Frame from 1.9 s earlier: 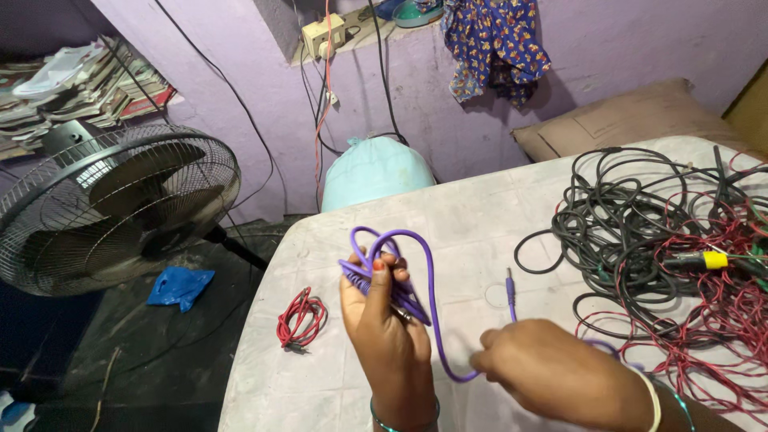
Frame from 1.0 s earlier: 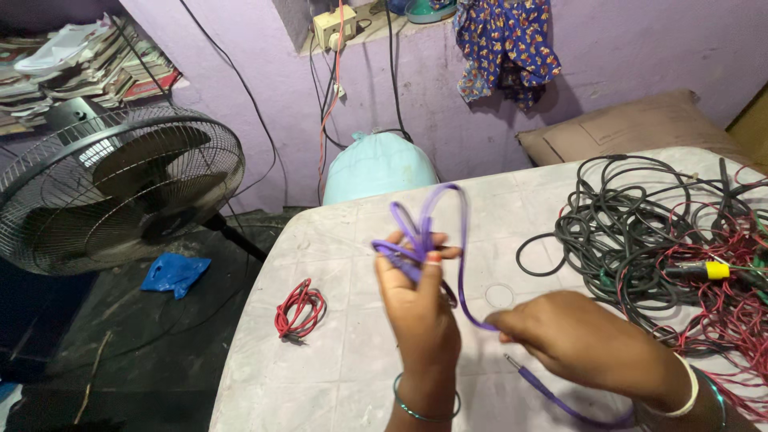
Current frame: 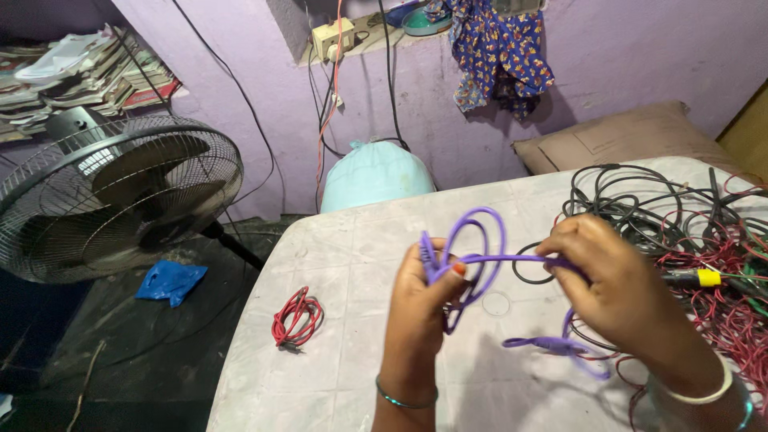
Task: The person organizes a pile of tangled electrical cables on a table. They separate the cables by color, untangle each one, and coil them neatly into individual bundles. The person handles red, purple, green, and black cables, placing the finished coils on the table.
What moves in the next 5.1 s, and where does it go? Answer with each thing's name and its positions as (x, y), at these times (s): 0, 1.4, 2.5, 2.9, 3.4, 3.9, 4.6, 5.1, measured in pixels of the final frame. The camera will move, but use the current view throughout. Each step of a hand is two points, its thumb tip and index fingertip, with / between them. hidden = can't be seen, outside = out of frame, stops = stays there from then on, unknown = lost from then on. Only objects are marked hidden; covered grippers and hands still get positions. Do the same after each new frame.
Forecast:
purple audio cable: (466, 266) (504, 290) (338, 284) (462, 271) (524, 322) (559, 326) (525, 293) (498, 287)
left hand: (461, 265)/(452, 248) (519, 328)/(508, 281) (290, 285)/(309, 277) (480, 274)/(463, 253) (543, 364)/(539, 294) (540, 353)/(559, 300) (514, 303)/(516, 262) (483, 294)/(482, 257)
right hand: (549, 271)/(543, 253) (540, 275)/(536, 254) (513, 290)/(510, 288) (518, 340)/(506, 317) (544, 277)/(533, 245) (582, 219)/(566, 196) (546, 235)/(534, 231) (530, 233)/(512, 238)

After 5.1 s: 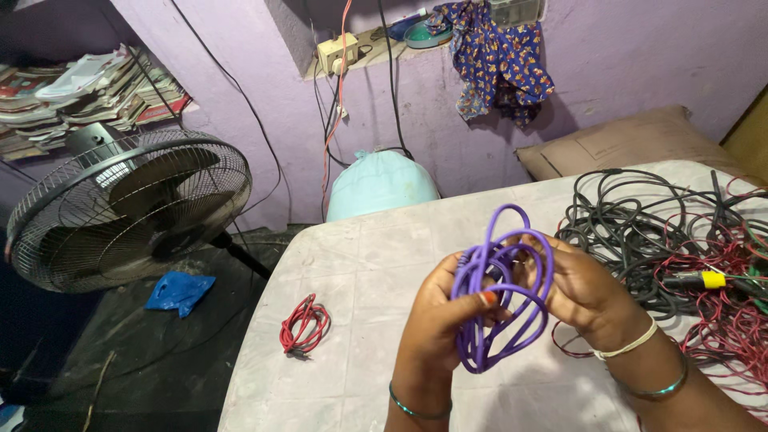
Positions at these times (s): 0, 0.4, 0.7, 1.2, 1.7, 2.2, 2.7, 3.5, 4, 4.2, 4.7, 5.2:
purple audio cable: (502, 290) (498, 274) (504, 270) (500, 250) (498, 272) (481, 272) (471, 271) (440, 288) (413, 339) (361, 395) outside (276, 407)
left hand: (486, 297)/(485, 261) (483, 269)/(484, 244) (491, 285)/(471, 245) (477, 275)/(462, 250) (486, 281)/(480, 237) (473, 266)/(463, 240) (454, 254)/(449, 238) (462, 261)/(447, 237) (438, 269)/(421, 249) (418, 309)/(393, 275) (311, 365)/(288, 345) (306, 355)/(279, 343)
right hand: (532, 237)/(514, 241) (513, 267)/(495, 237) (503, 269)/(509, 227) (510, 264)/(527, 216) (505, 273)/(493, 254) (512, 301)/(486, 274) (487, 349)/(469, 326) (532, 235)/(510, 215) (467, 292)/(468, 256) (437, 315)/(436, 268) (330, 375)/(321, 324) (379, 379)/(370, 340)

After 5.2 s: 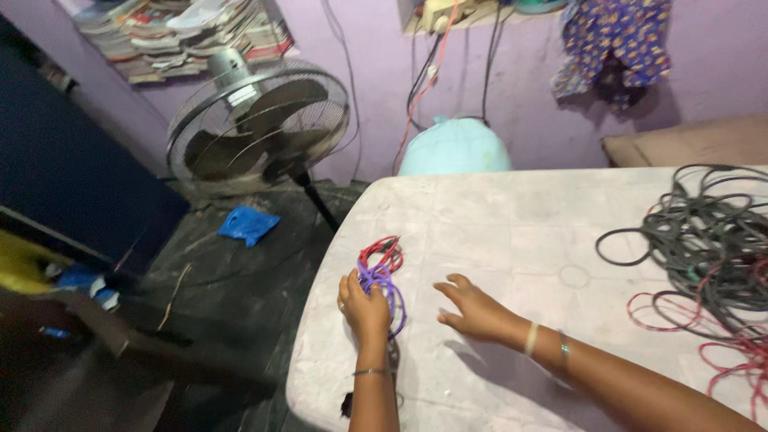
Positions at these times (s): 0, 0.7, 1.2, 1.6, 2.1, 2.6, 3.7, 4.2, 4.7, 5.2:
purple audio cable: (383, 294) (428, 274) stops
red-green cable with yellow and blue plugs: hidden hidden outside outside (744, 250) (645, 251) (676, 262) (688, 237) (716, 247) (727, 268)
left hand: (375, 286)/(354, 271) (563, 267)/(548, 243) (685, 319)/(676, 299) (688, 298)/(678, 281) (684, 273)/(639, 223) (543, 227)/(551, 215) (746, 343)/(726, 281) (674, 289)/(667, 286) (638, 258)/(640, 248) (701, 327)/(705, 310)
right hand: (441, 318)/(437, 284) (732, 260)/(734, 241) outside outside (759, 261)/(756, 251) outside/(757, 251) (730, 267)/(733, 259) (663, 299)/(665, 289) outside/(702, 258) outside

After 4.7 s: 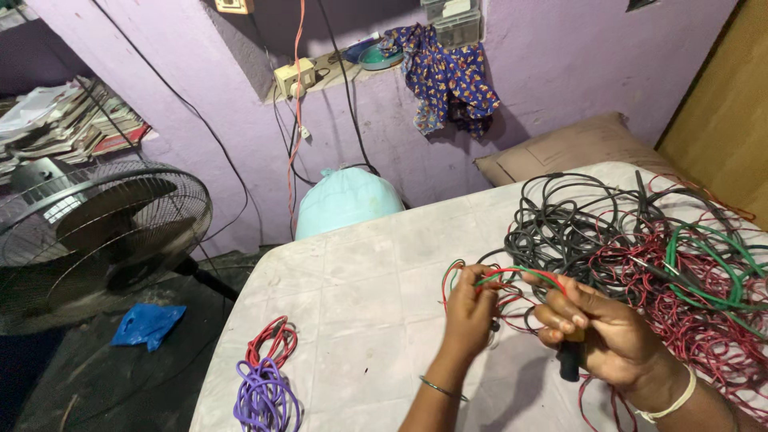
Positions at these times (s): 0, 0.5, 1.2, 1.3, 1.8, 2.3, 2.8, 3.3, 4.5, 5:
red-green cable with yellow and blue plugs: (514, 288) (532, 300) (484, 306) (482, 320) (523, 294) (549, 280) (541, 294) (494, 310) (551, 275) (510, 324)
left hand: (491, 286)/(491, 276) (555, 338)/(556, 318) (473, 300)/(473, 289) (468, 292)/(465, 280) (519, 307)/(516, 294) (519, 312)/(515, 302) (530, 357)/(540, 321) (470, 291)/(474, 280) (556, 365)/(535, 305) (488, 303)/(478, 288)
right hand: (575, 279)/(528, 282) (626, 247)/(602, 218) (510, 338)/(487, 306) (513, 346)/(479, 317) (585, 283)/(531, 267) (622, 259)/(568, 241) (550, 280)/(568, 222) (512, 348)/(492, 297) (543, 281)/(566, 232) (526, 351)/(492, 300)

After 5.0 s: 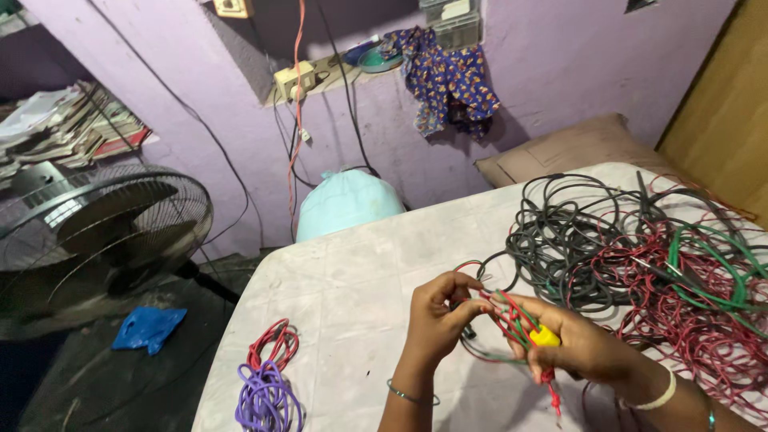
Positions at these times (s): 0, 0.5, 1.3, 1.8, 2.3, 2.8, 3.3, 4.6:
red-green cable with yellow and blue plugs: (514, 324) (520, 331) (560, 263) (527, 298) (510, 375) (566, 260) (526, 272) (506, 343)
left hand: (491, 303)/(481, 289) (489, 287)/(506, 284) (548, 353)/(551, 334) (503, 322)/(511, 314) (476, 307)/(476, 300) (551, 354)/(554, 321) (473, 337)/(479, 326) (495, 294)/(492, 296)
right hand: (530, 352)/(495, 300) (557, 339)/(512, 310) (548, 278)/(567, 235) (529, 317)/(512, 286) (575, 408)/(503, 348) (578, 272)/(575, 243) (533, 288)/(532, 250) (498, 334)/(503, 289)

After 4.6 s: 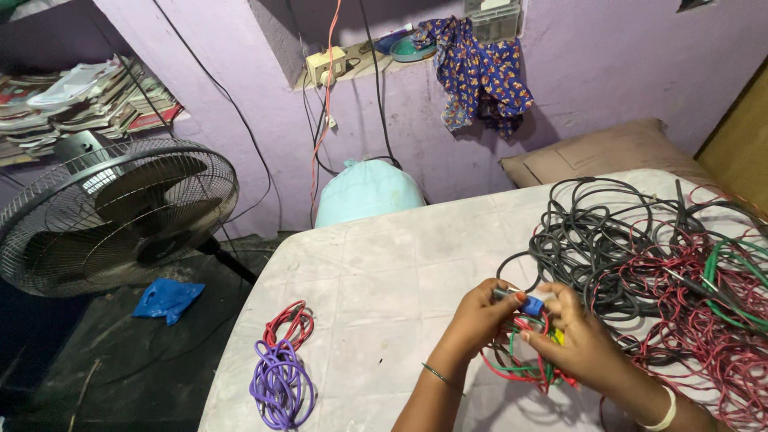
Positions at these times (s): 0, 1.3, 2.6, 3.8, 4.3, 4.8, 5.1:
red-green cable with yellow and blue plugs: (530, 346) (535, 339) (532, 361) (315, 384) (316, 378) (309, 376) (304, 357)
left hand: (522, 296)/(518, 298) (518, 321)/(518, 291) (500, 357)/(530, 321) (302, 383)/(289, 377) (315, 380)/(268, 379) (300, 392)/(282, 364) (302, 374)/(279, 350)
right hand: (524, 336)/(530, 291) (543, 345)/(524, 312) (545, 333)/(529, 326) (342, 394)/(328, 355) (350, 403)/(333, 362) (346, 425)/(330, 370) (332, 408)/(324, 352)

